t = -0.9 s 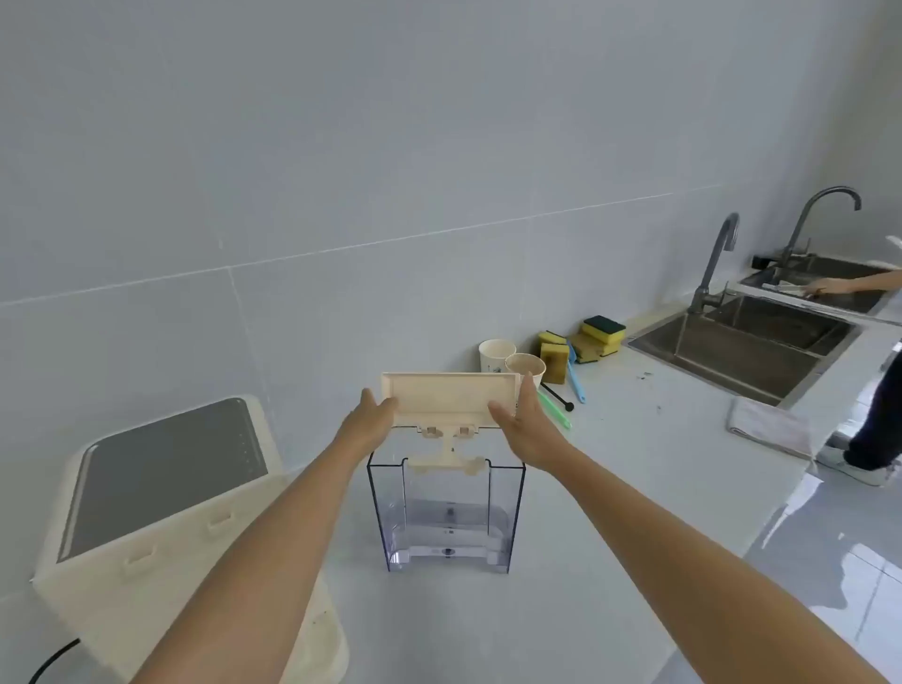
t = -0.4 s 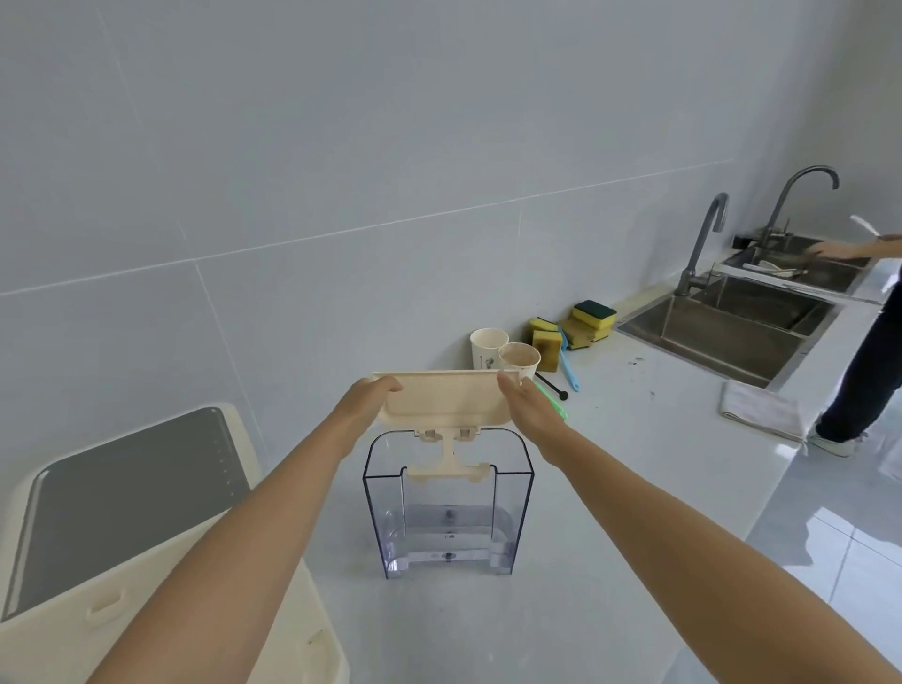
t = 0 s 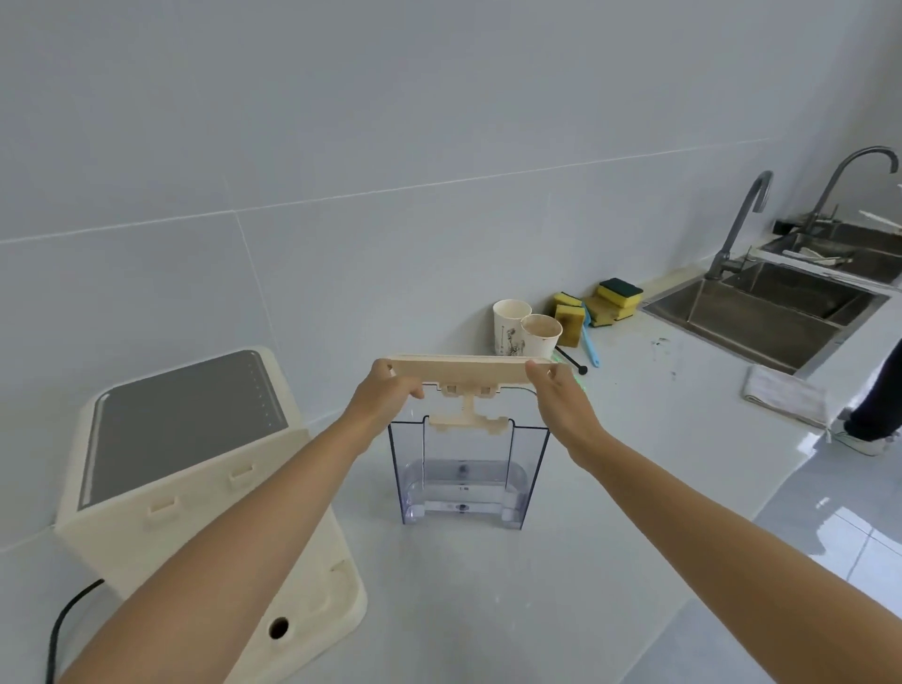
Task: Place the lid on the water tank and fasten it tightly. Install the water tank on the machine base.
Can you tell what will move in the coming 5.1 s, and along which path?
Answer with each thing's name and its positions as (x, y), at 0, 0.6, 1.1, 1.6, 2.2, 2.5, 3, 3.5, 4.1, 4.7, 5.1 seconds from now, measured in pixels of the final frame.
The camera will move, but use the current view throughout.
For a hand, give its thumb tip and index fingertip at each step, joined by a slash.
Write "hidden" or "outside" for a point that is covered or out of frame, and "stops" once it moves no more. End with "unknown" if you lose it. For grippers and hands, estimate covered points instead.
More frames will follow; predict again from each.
cream plastic tank lid: (464, 371) (469, 406) (465, 405) (467, 404) (472, 435) (470, 435) (473, 430) (467, 442) (475, 452) stops
clear plastic water tank: (467, 468) (466, 475) (468, 477) (476, 478) (471, 530) (463, 532) (475, 581) (483, 521) (479, 530) stops
left hand: (419, 388)/(409, 372) (415, 465)/(388, 406) (437, 438)/(379, 443) (446, 405)/(380, 434) (463, 398)/(464, 397) (468, 394)/(445, 389) (532, 510)/(490, 483) (475, 492)/(465, 470) (438, 474)/(426, 454) (447, 534)/(418, 471) (447, 543)/(409, 482)
right hand: (529, 361)/(534, 360) (525, 448)/(545, 412) (514, 385)/(552, 365) (498, 389)/(505, 405) (473, 457)/(510, 483) (489, 441)/(524, 483) (449, 389)/(445, 381) (465, 392)/(470, 403) (522, 426)/(520, 430) (505, 520)/(518, 441) (506, 524)/(522, 452)

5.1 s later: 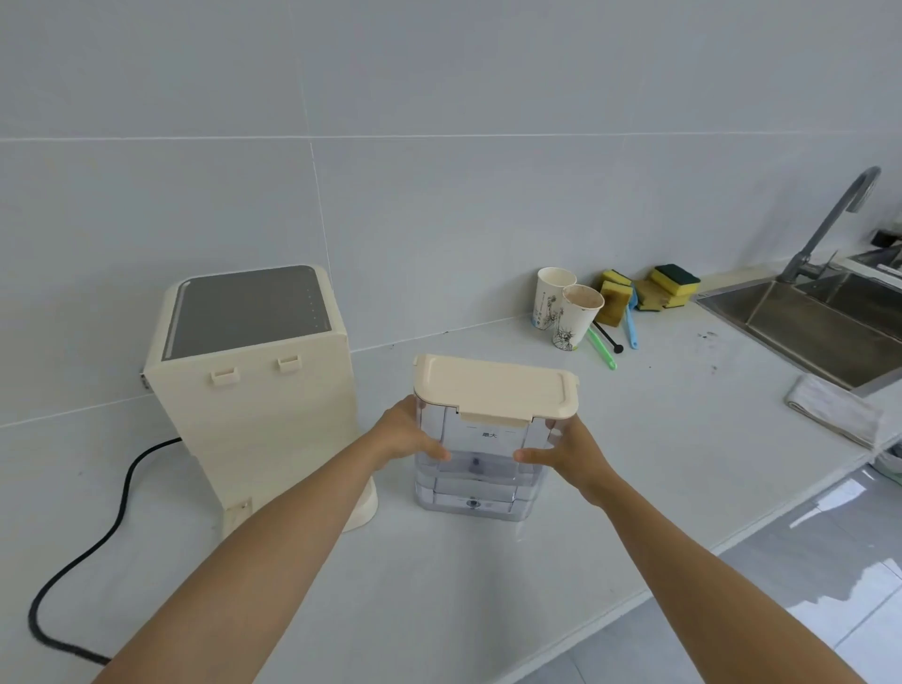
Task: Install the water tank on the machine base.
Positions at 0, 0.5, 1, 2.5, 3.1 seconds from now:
cream plastic tank lid: (495, 388) (404, 357) (223, 322) (268, 374) (265, 372)
clear plastic water tank: (483, 465) (407, 452) (242, 432) (278, 463) (278, 466)
left hand: (454, 461)/(429, 409) (365, 466)/(352, 416) (195, 438)/(180, 399) (230, 483)/(214, 431) (231, 481)/(214, 433)
right hand: (510, 455)/(538, 399) (436, 433)/(452, 364) (277, 401)/(275, 340) (304, 446)/(316, 377) (297, 449)/(320, 377)

